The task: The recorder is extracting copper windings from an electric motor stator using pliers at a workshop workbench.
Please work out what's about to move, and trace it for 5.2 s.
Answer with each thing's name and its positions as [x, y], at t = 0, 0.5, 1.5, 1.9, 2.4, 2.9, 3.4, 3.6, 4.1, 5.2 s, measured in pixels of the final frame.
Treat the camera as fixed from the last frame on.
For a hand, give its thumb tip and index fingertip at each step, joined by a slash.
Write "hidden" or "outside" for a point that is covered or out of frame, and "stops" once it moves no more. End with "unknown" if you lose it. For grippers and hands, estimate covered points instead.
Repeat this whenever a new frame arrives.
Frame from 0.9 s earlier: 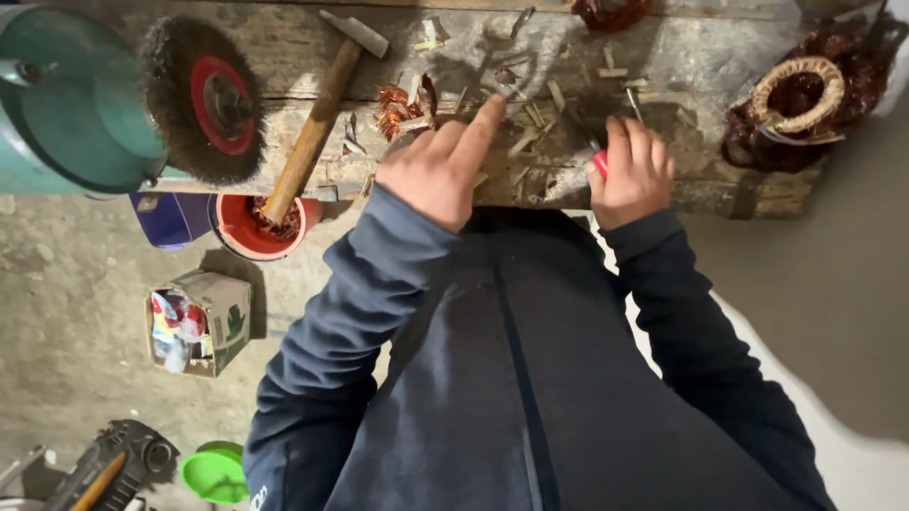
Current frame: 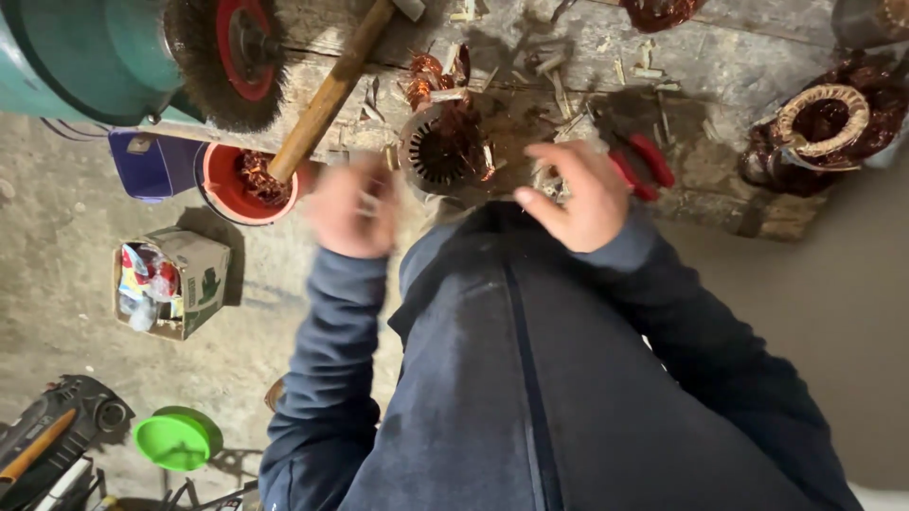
red-handled pliers: [629, 153] [629, 153] [623, 154] [601, 175] [561, 158] [562, 163] [563, 153] [562, 159] [548, 167] [555, 185]
small bundle of copper windings: [476, 153] [487, 160] [493, 130] [488, 132] [505, 133] [509, 140] [506, 131] [501, 132] [503, 131] [503, 142]
left hand: [384, 172]/[383, 158] [465, 175]/[467, 169] [515, 150]/[500, 122] [492, 142]/[508, 118] [515, 137]/[510, 136] [511, 135]/[507, 142] [513, 136]/[503, 142] [511, 133]/[498, 140] [504, 133]/[499, 142] [499, 140]/[501, 155]
right hand: [522, 189]/[539, 149] [533, 190]/[532, 185] [608, 174]/[644, 148] [582, 216]/[577, 164] [581, 166]/[590, 119] [575, 174]/[581, 139] [584, 170]/[587, 122] [580, 177]/[587, 126] [552, 198]/[549, 178] [555, 184]/[556, 164]

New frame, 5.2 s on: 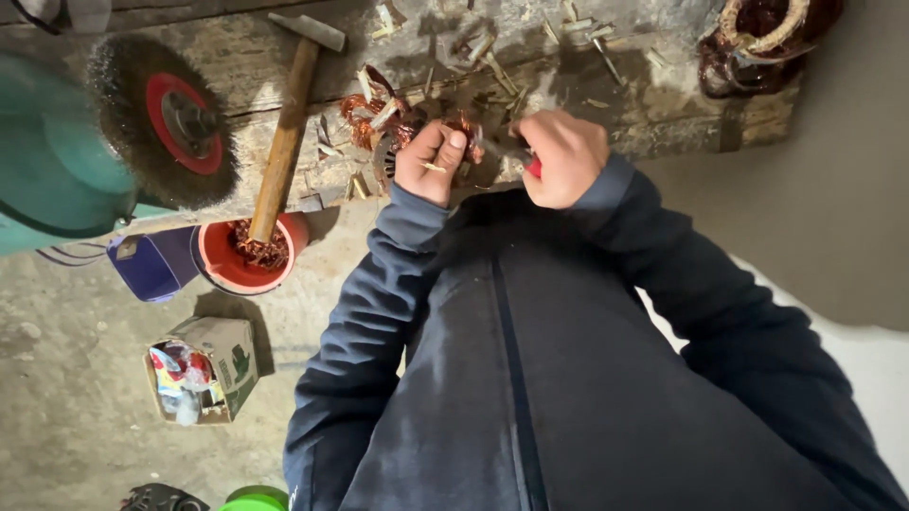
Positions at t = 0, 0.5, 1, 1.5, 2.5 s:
red-handled pliers: [531, 160] [577, 144] [592, 106] [600, 96] [625, 115]
small bundle of copper windings: [464, 136] [477, 140] [522, 134] [567, 149] [572, 135]
left hand: [461, 136]/[467, 149] [470, 140]/[464, 137] [529, 148]/[519, 141] [579, 160]/[568, 150] [559, 152]/[552, 125]
right hand: [529, 159]/[524, 139] [578, 151]/[561, 102] [601, 117]/[556, 88] [619, 87]/[554, 100] [632, 109]/[605, 87]

